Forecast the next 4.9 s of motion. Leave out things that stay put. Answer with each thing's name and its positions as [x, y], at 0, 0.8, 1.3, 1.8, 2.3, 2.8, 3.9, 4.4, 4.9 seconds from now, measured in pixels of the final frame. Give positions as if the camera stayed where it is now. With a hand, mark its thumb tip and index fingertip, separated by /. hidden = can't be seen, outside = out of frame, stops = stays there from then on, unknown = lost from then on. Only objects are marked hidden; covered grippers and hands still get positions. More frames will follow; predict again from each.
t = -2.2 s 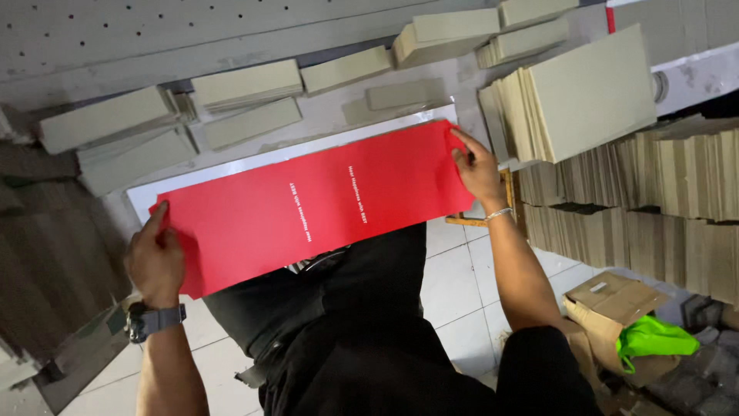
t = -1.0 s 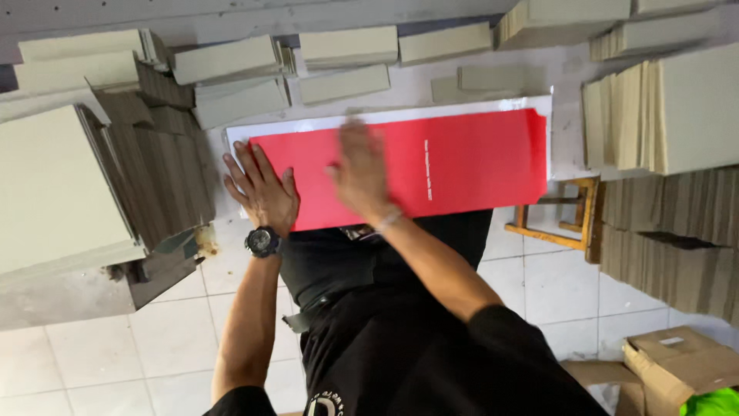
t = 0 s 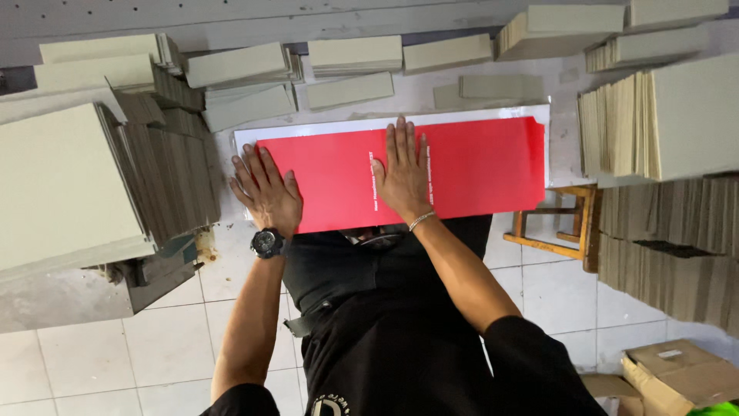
red printed cover sheet with white back: [398, 173] [400, 164] [412, 155] outside stops
narrow grey cardboard strip: [350, 89] [350, 89] [350, 89] [350, 89] [351, 83] [352, 86] [388, 178] [388, 166] [398, 165]
narrow grey cardboard strip: [499, 87] [499, 87] [499, 87] [499, 87] [497, 80] [483, 94] [411, 171] [412, 166] [420, 164]
left hand: [291, 171]/[262, 148] [311, 229]/[299, 192] [247, 192]/[254, 180] unknown
right hand: [373, 159]/[389, 125] [473, 216]/[502, 171] [579, 163]/[581, 154] outside [500, 100]/[499, 75] [483, 120]/[493, 106] [410, 180]/[408, 155] [409, 173]/[408, 148] [561, 169]/[608, 141]

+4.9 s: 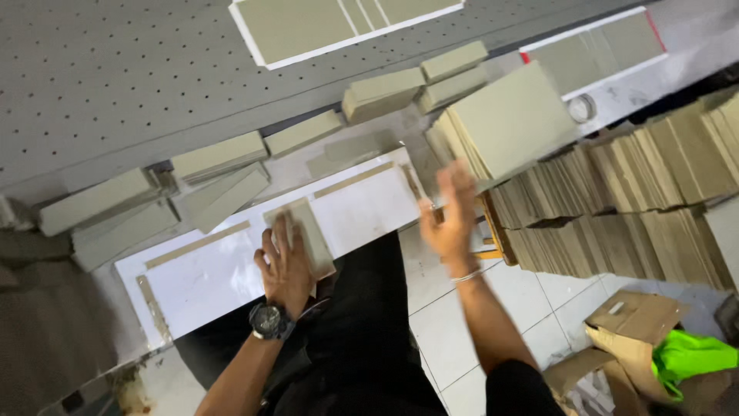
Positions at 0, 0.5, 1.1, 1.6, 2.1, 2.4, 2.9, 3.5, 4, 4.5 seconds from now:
narrow grey cardboard strip: [313, 237] [313, 237] [313, 237] [313, 237] [313, 237] [313, 237] [303, 241] [297, 244] stops
large grey cardboard panel: [514, 119] [512, 120] [582, 257] [452, 248] [373, 214] [373, 210] [359, 214] stops
large grey cardboard panel: hidden hidden [519, 121] [529, 140] [233, 288] [221, 294] [212, 290] [208, 283] [205, 287] [199, 280]
narrow grey cardboard strip: [231, 201] [231, 201] [231, 201] [231, 201] [231, 201] [231, 201] [231, 201] [225, 199] [215, 197] [218, 196]
left hand: [334, 275]/[298, 225] [457, 185]/[457, 150] [499, 175]/[493, 131] [441, 144]/[474, 107] [206, 339]/[232, 311] [202, 343]/[226, 316] [204, 335]/[223, 309] [224, 323]/[222, 302] [246, 252]/[228, 234] [252, 246]/[230, 222]
right hand: [420, 202]/[438, 172] [525, 167]/[520, 137] [563, 283]/[554, 297] [446, 287]/[453, 281] [383, 239]/[389, 237] [388, 232]/[394, 235] [278, 281]/[271, 248] [253, 197]/[233, 180] [233, 186]/[248, 172] [172, 121]/[145, 78]

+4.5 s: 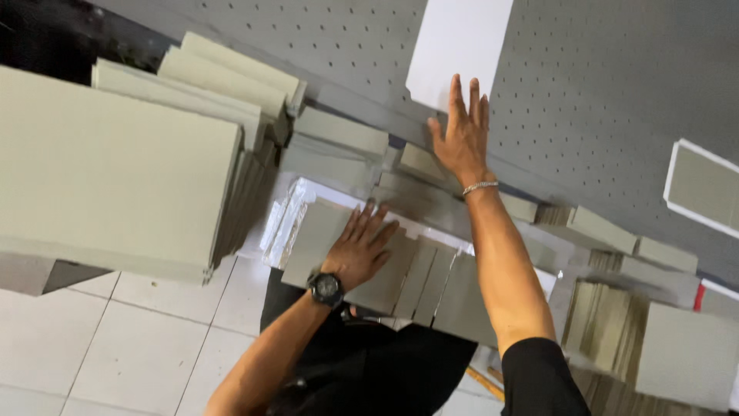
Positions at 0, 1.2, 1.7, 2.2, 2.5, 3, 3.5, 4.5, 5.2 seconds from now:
red printed cover sheet with white back: [460, 49] hidden [609, 269] [460, 313] [432, 302] [425, 295] [419, 290] [428, 285] [425, 284]
left hand: [392, 252]/[398, 222] [398, 241]/[404, 210] [446, 234]/[391, 187] [313, 242]/[319, 219] [298, 237]/[309, 210] [296, 236]/[311, 210] [296, 234]/[306, 208] [338, 241]/[320, 209] [333, 239]/[317, 211]

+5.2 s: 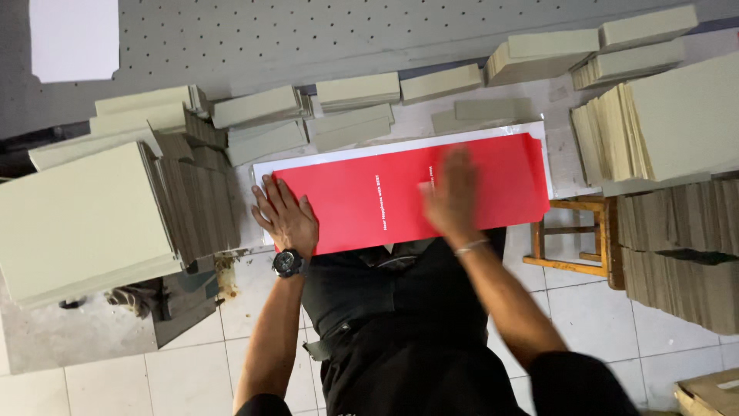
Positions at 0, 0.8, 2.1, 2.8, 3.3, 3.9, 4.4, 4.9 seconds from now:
red printed cover sheet with white back: [406, 194] [409, 202] outside stops
narrow grey cardboard strip: hidden [494, 117] hidden [452, 120] [406, 207] [401, 200] [403, 196] [410, 200]
narrow grey cardboard strip: hidden [450, 129] hidden [486, 122] [423, 230] [424, 207] [423, 199] [427, 196]
left hand: [306, 198]/[281, 182] [331, 222]/[286, 192] [374, 66]/[378, 43] [413, 189]/[411, 182] [410, 262]/[407, 209] [406, 243]/[404, 196] [407, 241]/[404, 194] [440, 219]/[434, 174]
right hand: [426, 183]/[449, 153] [418, 211]/[444, 168] [508, 102]/[512, 84] [493, 146]/[507, 143] [423, 232]/[423, 242] [429, 211]/[437, 233] [423, 203]/[424, 181] [539, 193]/[566, 166]

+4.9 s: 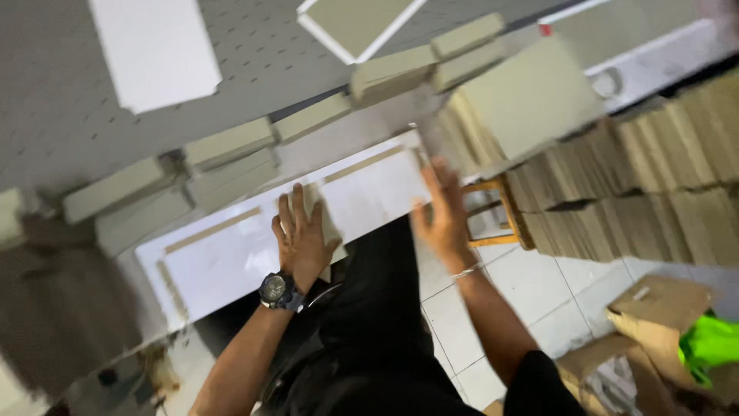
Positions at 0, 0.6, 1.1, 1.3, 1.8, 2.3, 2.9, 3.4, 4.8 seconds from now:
large grey cardboard panel: [531, 98] [527, 107] [607, 246] [576, 244] [560, 220] [389, 210] [384, 197] stops
large grey cardboard panel: hidden hidden [538, 98] [537, 110] [539, 122] [250, 187] [225, 276] [227, 261] [215, 265]
left hand: [341, 244]/[322, 203] [492, 131]/[499, 92] [515, 156]/[513, 115] [502, 161]/[505, 129] [504, 95]/[515, 81] [239, 238]/[257, 210] [231, 312]/[252, 289] [227, 315]/[251, 278] [274, 287]/[267, 252]
right hand: [413, 197]/[424, 168] [546, 151]/[547, 128] [605, 282]/[610, 276] [577, 280]/[581, 272] [565, 279]/[569, 263] [407, 235]/[381, 235] [393, 231]/[367, 222] [298, 88]/[303, 39] unknown

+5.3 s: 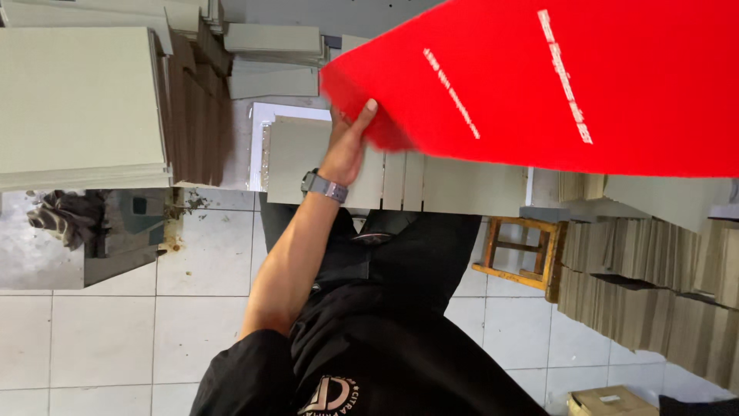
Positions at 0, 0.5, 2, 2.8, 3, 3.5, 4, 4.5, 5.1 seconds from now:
red printed cover sheet with white back: [531, 87] [444, 176] [420, 167] [423, 167] [418, 174] [418, 180] [414, 171] [415, 179] [454, 138]
left hand: [376, 100]/[336, 89] [289, 161]/[285, 146] [270, 167]/[271, 146] [302, 160]/[282, 139] [296, 159]/[282, 138] [293, 160]/[280, 141] [296, 161]/[281, 140] [327, 220]/[298, 169] [259, 139]/[264, 132]

